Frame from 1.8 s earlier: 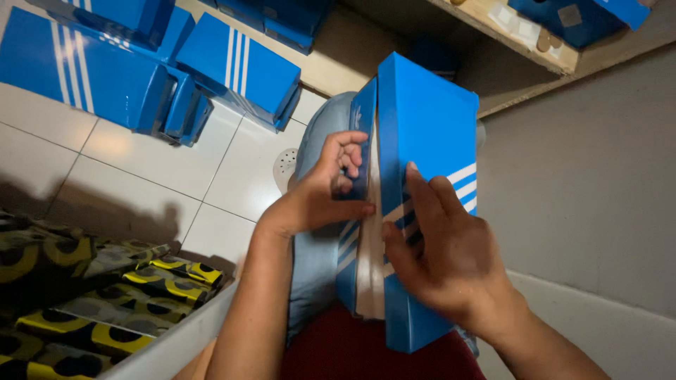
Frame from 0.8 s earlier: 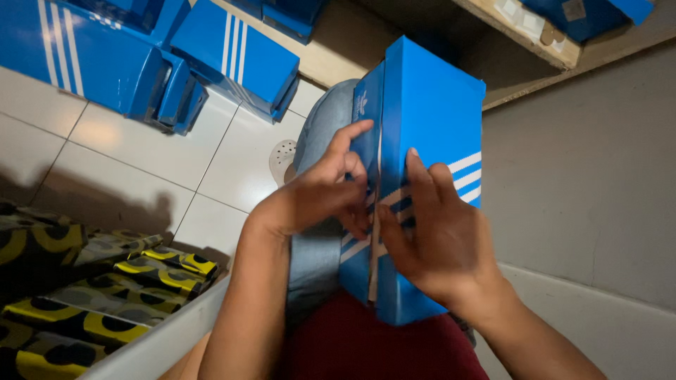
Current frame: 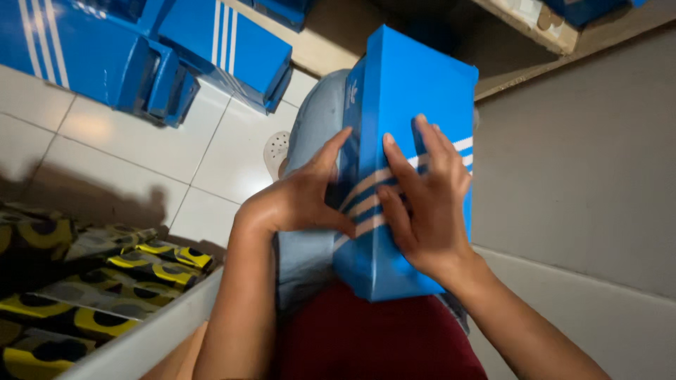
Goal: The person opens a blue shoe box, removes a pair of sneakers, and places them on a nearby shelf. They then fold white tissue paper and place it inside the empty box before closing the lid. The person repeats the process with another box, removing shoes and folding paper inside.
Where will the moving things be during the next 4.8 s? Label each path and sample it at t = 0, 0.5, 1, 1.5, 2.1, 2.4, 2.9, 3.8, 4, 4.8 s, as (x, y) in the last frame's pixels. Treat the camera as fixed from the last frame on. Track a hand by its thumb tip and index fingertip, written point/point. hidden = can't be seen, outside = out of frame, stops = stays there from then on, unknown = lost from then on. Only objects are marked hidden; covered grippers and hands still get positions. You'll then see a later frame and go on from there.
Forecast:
blue shoe box with white stripes: (410, 167) (395, 154) (396, 173) (401, 168) (399, 156) (400, 173) (397, 174) (359, 128) (369, 101) (408, 81)
left hand: (358, 241)/(354, 134) (325, 152)/(334, 135) (355, 155)/(341, 126) (428, 185)/(360, 116) (413, 198)/(356, 115) (399, 177)/(338, 124) (398, 178)/(333, 123) (346, 116)/(311, 86) (360, 84)/(326, 58) (397, 91)/(357, 69)
right hand: (386, 194)/(389, 153) (349, 176)/(353, 134) (369, 122)/(376, 70) (373, 105)/(368, 64) (395, 48)/(424, 94) (403, 58)/(404, 107) (470, 167)/(447, 145) (426, 204)/(416, 187) (437, 169)/(422, 169) (424, 108)/(405, 128)

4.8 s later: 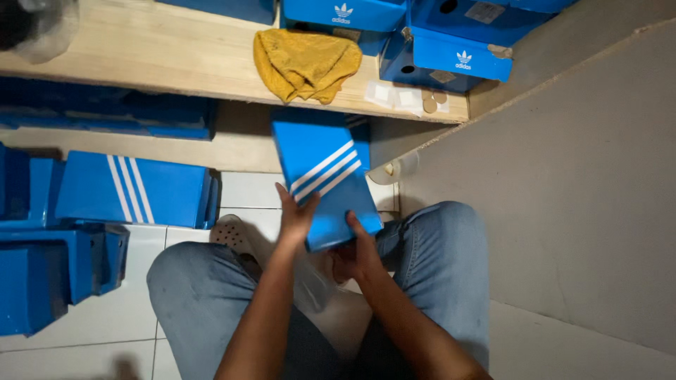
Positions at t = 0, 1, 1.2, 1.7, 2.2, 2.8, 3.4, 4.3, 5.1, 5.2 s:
blue shoe box with white stripes: (327, 179) (341, 150) (340, 153) (331, 156) (335, 142) (341, 123) stops
blue shoe box with white stripes: (132, 190) (132, 190) (132, 190) (132, 190) (132, 190) (132, 190) (132, 194) (135, 214) (173, 237) (263, 280)
left hand: (320, 197)/(274, 185) (354, 238)/(343, 235) (351, 231)/(344, 233) (348, 234)/(348, 234) (346, 236)/(348, 243) (337, 208)/(322, 177) (163, 217)/(155, 237) (98, 234)/(116, 249) outside/(103, 341) outside/(168, 344)
right hand: (352, 212)/(345, 220) (357, 139)/(347, 140) (357, 138)/(348, 138) (355, 147)/(346, 150) (367, 137)/(346, 123) (329, 181)/(324, 188) (259, 197)/(269, 193) (199, 219)/(203, 211) outside/(300, 374) outside

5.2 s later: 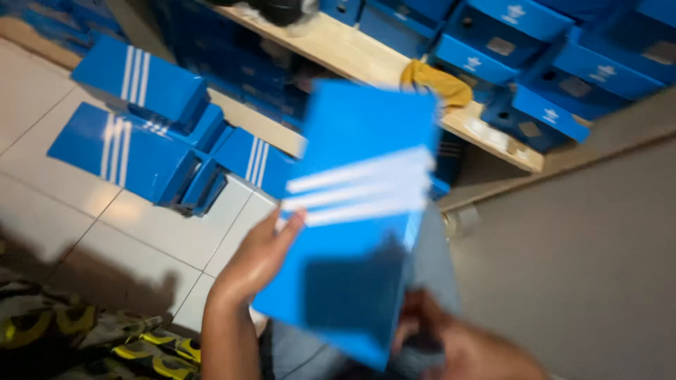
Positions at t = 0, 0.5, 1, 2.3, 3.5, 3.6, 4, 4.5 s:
blue shoe box with white stripes: (354, 211) (402, 289) (413, 262) (384, 244) (368, 255) (368, 251) (375, 253) (366, 266)
white tissue paper: hidden hidden hidden (443, 234) (365, 246) (365, 246) (357, 249) (345, 263)
left hand: (303, 219)/(295, 207) (408, 326)/(407, 253) (415, 373)/(491, 319) (270, 275)/(273, 280) (309, 277)/(298, 235) (293, 251)/(268, 210) (278, 232)/(257, 190) (271, 250)/(248, 181)
right hand: (413, 373)/(386, 325) outside/(395, 370) (484, 364)/(479, 363) (468, 175)/(469, 163) (434, 316)/(403, 296) (456, 319)/(431, 297) (602, 337)/(627, 330) (545, 292)/(541, 277)

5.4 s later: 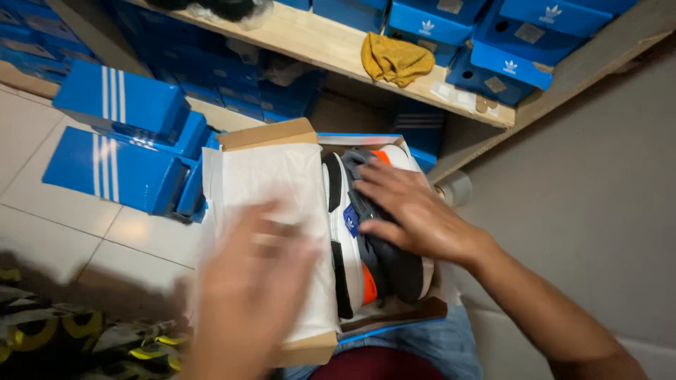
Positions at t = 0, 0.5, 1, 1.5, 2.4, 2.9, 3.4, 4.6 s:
gray sneaker with orange heel and blue tag: (399, 232) (399, 225) (376, 122) (362, 182) (305, 30) (287, 22) (292, 27) (292, 27)
gray sneaker with orange heel: (346, 241) (346, 241) (346, 241) (346, 241) (346, 241) (346, 241) (320, 196) outside
left hand: (309, 252)/(285, 209) (333, 216)/(336, 195) (352, 169)/(339, 121) (311, 176)/(341, 151) (272, 155)/(282, 149) (272, 158)/(276, 153) (293, 163)/(293, 151) (242, 161)/(241, 80)
right hand: (368, 237)/(359, 190) (364, 183)/(370, 177) outside/(443, 25) (443, 177)/(431, 144) (323, 47)/(336, 28) (318, 48)/(322, 14) (333, 185)/(338, 164) outside

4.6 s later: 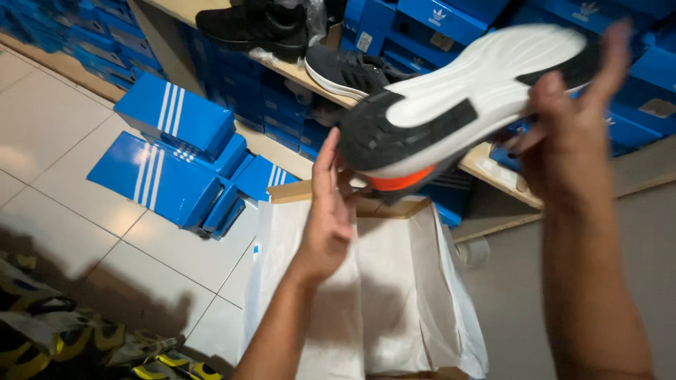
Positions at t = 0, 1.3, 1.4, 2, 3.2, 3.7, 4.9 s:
blue shoe box with white stripes: (359, 285) (359, 285) (359, 285) (359, 285) (401, 264) (391, 246) (409, 246)
gray sneaker with orange heel: (465, 106) (380, 32) (378, 31) (381, 37) hidden hidden hidden
white tissue paper: (359, 296) (359, 296) (359, 296) (359, 296) (427, 278) (399, 255) (440, 249)
left hand: (347, 231)/(336, 144) (277, 172)/(305, 167) (288, 175)/(309, 169) (328, 196)/(325, 182) (446, 333)/(441, 314) (456, 313)/(435, 281) (452, 231)/(459, 222)
right hand: (541, 90)/(608, 40) (412, 64)/(450, 37) (411, 64)/(451, 36) (423, 173)/(445, 143) (540, 257)/(545, 239) (474, 289)/(471, 286) (515, 273)/(511, 239)

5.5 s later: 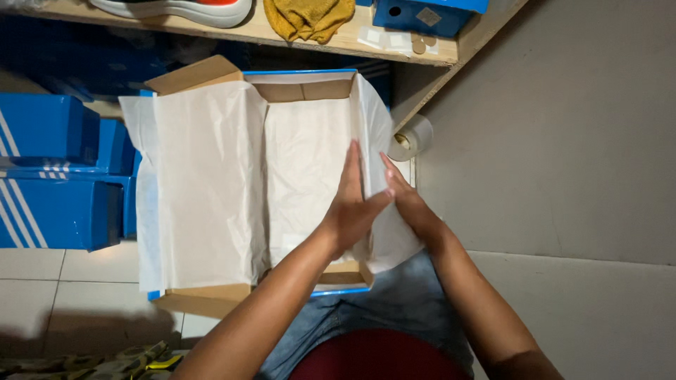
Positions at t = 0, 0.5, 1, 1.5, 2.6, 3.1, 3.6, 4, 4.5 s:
blue shoe box with white stripes: (264, 188) (273, 196) (270, 199) (286, 200) (286, 210) (281, 200) (274, 202) (273, 194) (266, 194)
white tissue paper: (287, 179) (289, 194) (292, 200) (308, 196) (300, 208) (295, 204) (287, 210) (282, 198) (282, 199)
left hand: (396, 199)/(356, 149) (391, 278)/(371, 269) (400, 272)/(377, 259) (404, 249)/(385, 228) (427, 267)/(416, 259) (388, 277)/(380, 269) (403, 261)/(402, 274) (405, 285)/(406, 297) (400, 280)/(403, 295)
right hand: (389, 180)/(380, 161) (419, 230)/(411, 191) (426, 251)/(420, 249) (435, 240)/(421, 242) (379, 197)/(393, 132) (375, 182)/(368, 116) (365, 185)/(370, 124) (368, 131)/(373, 82) (366, 131)/(367, 83)

